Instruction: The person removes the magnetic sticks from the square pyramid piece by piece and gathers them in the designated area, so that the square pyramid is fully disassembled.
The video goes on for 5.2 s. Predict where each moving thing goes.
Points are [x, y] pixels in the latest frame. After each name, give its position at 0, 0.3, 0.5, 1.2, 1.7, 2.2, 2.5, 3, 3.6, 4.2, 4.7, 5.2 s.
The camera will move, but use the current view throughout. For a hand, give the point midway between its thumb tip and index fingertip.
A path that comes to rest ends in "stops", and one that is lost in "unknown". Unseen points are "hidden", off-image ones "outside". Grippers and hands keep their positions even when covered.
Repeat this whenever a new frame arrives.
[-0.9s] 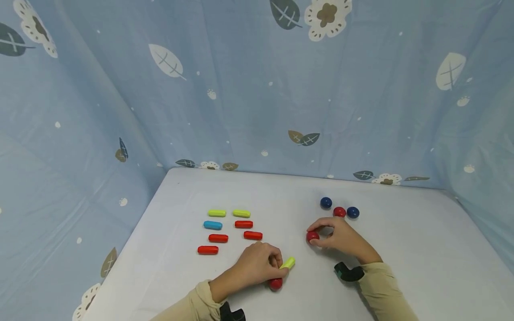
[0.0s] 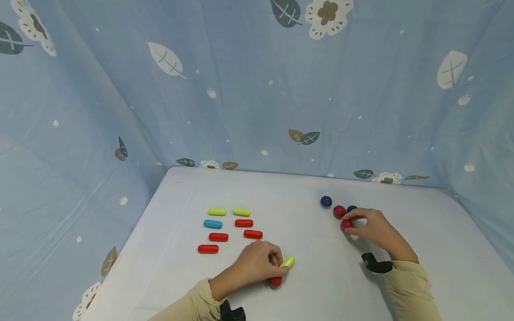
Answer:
red magnetic ball: [275, 281] [275, 281] [275, 281] [289, 261] [293, 254] [292, 255] [292, 254] [292, 253] [292, 253] [303, 240] [364, 219] [360, 223]
yellow magnetic stick: [288, 264] [287, 264] [287, 263] [278, 248] [276, 254] [276, 255] [275, 255] [243, 248] stops
left hand: [283, 273] [283, 272] [283, 270] [279, 254] [284, 259] [284, 261] [280, 259] [249, 253] [264, 259] [290, 289] stops
right hand: [344, 229] [344, 228] [342, 224] [299, 243] [294, 251] [288, 257] [288, 256] [289, 255] [289, 255] [302, 242] [364, 219] [359, 223]

